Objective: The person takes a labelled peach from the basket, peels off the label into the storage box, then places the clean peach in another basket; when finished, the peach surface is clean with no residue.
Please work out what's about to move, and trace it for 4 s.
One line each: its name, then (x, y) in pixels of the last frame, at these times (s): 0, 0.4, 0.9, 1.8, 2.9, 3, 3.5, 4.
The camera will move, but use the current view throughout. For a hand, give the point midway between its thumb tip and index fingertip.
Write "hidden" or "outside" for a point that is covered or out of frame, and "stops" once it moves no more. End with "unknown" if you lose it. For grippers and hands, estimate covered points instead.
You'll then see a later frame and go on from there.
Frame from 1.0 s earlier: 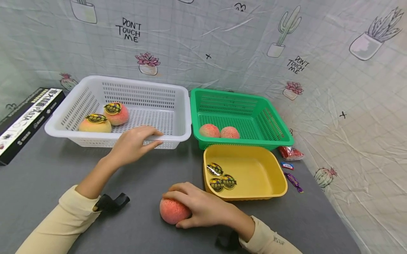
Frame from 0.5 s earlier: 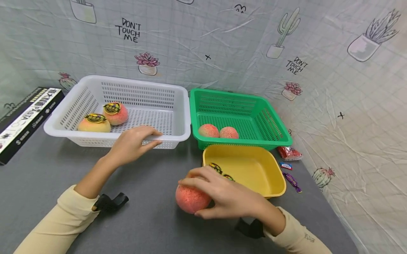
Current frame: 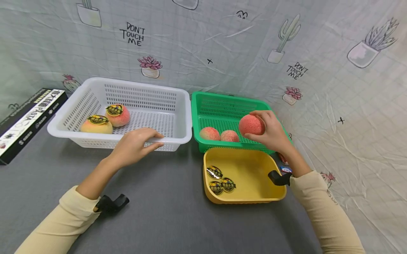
red peach: (251, 126) (250, 130) (246, 137) stops
yellow peach: (97, 127) (97, 127) (97, 127) (97, 127) (97, 127) (97, 127) (91, 128) (107, 120)
black and gold label: (98, 120) (98, 120) (98, 120) (98, 120) (98, 120) (98, 120) (93, 122) (111, 111)
left hand: (160, 142) (160, 143) (160, 142) (94, 111) (63, 117) stops
right hand: (247, 125) (247, 126) (244, 137) (231, 111) (101, 123) (97, 122) (90, 126) (104, 118)

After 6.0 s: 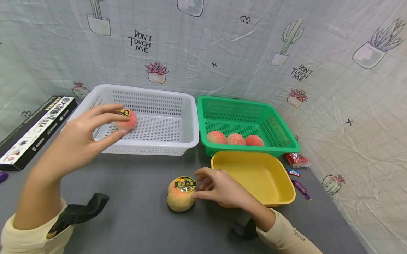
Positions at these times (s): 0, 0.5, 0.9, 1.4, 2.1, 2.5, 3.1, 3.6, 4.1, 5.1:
yellow peach: (181, 195) (181, 195) (182, 194) (182, 194) (181, 194) (181, 194) (181, 193) (182, 194) (181, 194) (246, 127)
black and gold label: (185, 184) (185, 184) (186, 183) (186, 183) (234, 176) (242, 180) stops
left hand: (126, 129) (167, 181) (177, 189) (178, 189) (177, 190) (177, 190) (177, 190) (160, 153) (156, 143) (156, 144)
right hand: (191, 186) (197, 187) (196, 187) (196, 184) (243, 179) (252, 182) (240, 172) (191, 185) (175, 196) (242, 126)

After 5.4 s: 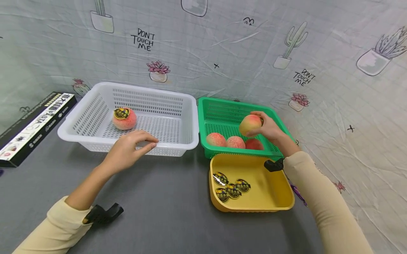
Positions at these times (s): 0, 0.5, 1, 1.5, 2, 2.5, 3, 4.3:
yellow peach: (251, 126) (245, 131) stops
pink peach: (125, 119) (125, 119) (125, 119) (125, 119) (125, 119) (123, 119) (120, 118) (155, 139)
black and gold label: (121, 113) (121, 113) (121, 113) (121, 113) (121, 113) (119, 113) (118, 112) (158, 134)
left hand: (155, 145) (155, 145) (156, 145) (147, 138) (78, 119) (73, 121) stops
right hand: (249, 123) (241, 129) (243, 130) (239, 117) (172, 113) (123, 116) (116, 118) (151, 140)

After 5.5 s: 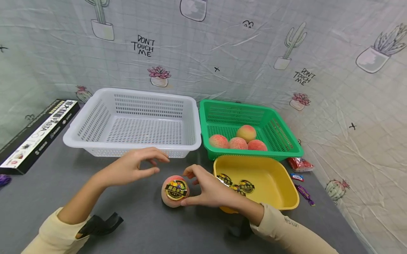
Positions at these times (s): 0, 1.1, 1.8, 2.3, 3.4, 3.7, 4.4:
pink peach: (175, 191) (175, 191) (176, 191) (176, 191) (176, 190) (175, 191) (215, 145)
black and gold label: (176, 189) (176, 189) (232, 177) (238, 180) stops
left hand: (162, 169) (172, 189) (171, 190) (172, 190) (143, 149) stops
right hand: (181, 190) (184, 192) (240, 179) (245, 177) (172, 191) (168, 194) (209, 146)

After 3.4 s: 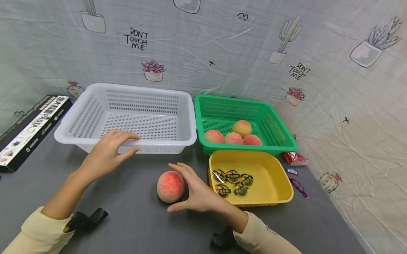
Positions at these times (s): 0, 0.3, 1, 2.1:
pink peach: (170, 186) (170, 187) (209, 141) (221, 126)
right hand: (167, 187) (163, 190) (203, 142) (219, 123)

